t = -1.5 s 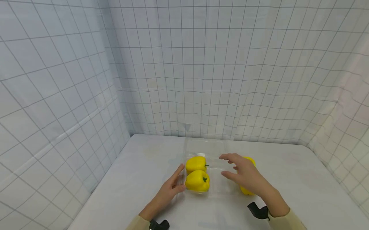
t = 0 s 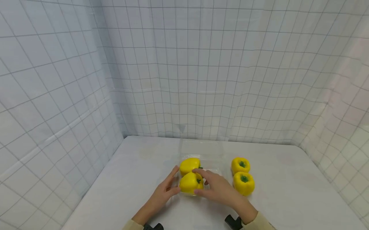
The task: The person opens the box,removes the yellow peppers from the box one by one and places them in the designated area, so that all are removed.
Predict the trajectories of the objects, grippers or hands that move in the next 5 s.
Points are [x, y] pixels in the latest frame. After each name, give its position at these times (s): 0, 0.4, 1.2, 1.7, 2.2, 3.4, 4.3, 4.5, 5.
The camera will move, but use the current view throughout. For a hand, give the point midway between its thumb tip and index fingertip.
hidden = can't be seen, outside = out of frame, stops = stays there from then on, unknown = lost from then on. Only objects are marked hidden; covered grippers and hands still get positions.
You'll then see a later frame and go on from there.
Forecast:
yellow bell pepper: [191, 183] [191, 183] [192, 183] [192, 182] [192, 182] [194, 179] [199, 173] [202, 169] [210, 162]
right hand: [187, 180] [186, 180] [187, 179] [187, 180] [187, 179] [188, 178] [194, 171] [197, 169] [205, 163]

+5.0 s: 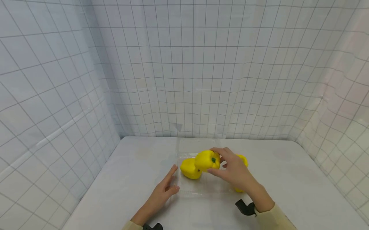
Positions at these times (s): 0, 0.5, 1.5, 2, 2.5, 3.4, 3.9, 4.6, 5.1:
yellow bell pepper: [208, 160] [215, 156] [239, 144] [248, 143] [253, 144] [255, 149] [256, 154] [257, 160] [256, 160]
right hand: [202, 161] [210, 156] [235, 143] [245, 142] [250, 142] [250, 147] [249, 153] [250, 160] [249, 159]

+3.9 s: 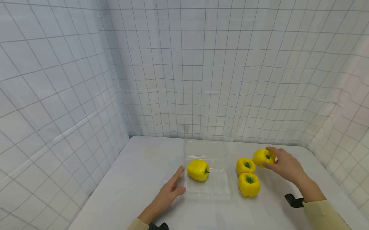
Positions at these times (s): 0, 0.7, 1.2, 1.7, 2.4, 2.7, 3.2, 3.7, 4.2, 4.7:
right hand: [257, 157] [258, 164] [256, 163] [255, 163] [255, 163] [255, 161] [254, 158] [247, 158] [238, 157] [226, 158]

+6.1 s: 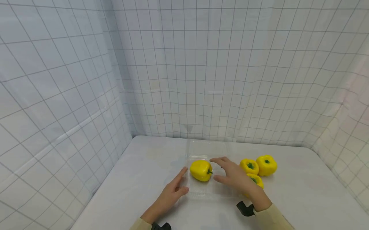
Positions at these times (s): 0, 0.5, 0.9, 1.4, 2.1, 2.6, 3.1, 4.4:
yellow bell pepper: [201, 171] [201, 171] [200, 172] [201, 173] [202, 172] [201, 174] [202, 172] [215, 165]
right hand: [206, 169] [198, 170] [196, 172] [196, 172] [197, 173] [196, 172] [197, 170] [209, 164]

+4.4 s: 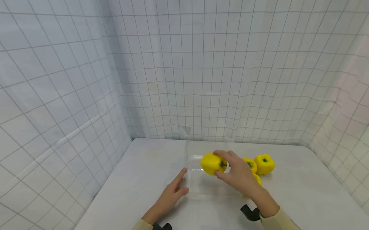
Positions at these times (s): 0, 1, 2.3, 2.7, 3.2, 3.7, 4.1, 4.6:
yellow bell pepper: [213, 164] [234, 159] [258, 162] [262, 166] [269, 171] [272, 175] [272, 178] [272, 180]
right hand: [207, 163] [229, 158] [251, 160] [257, 164] [263, 169] [265, 173] [266, 176] [262, 177]

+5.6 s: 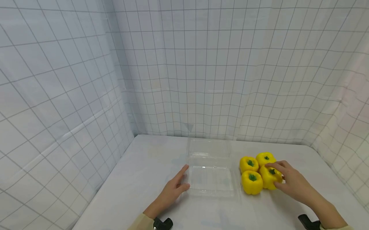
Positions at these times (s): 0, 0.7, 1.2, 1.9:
right hand: [263, 175] [263, 172] [261, 170] [251, 173]

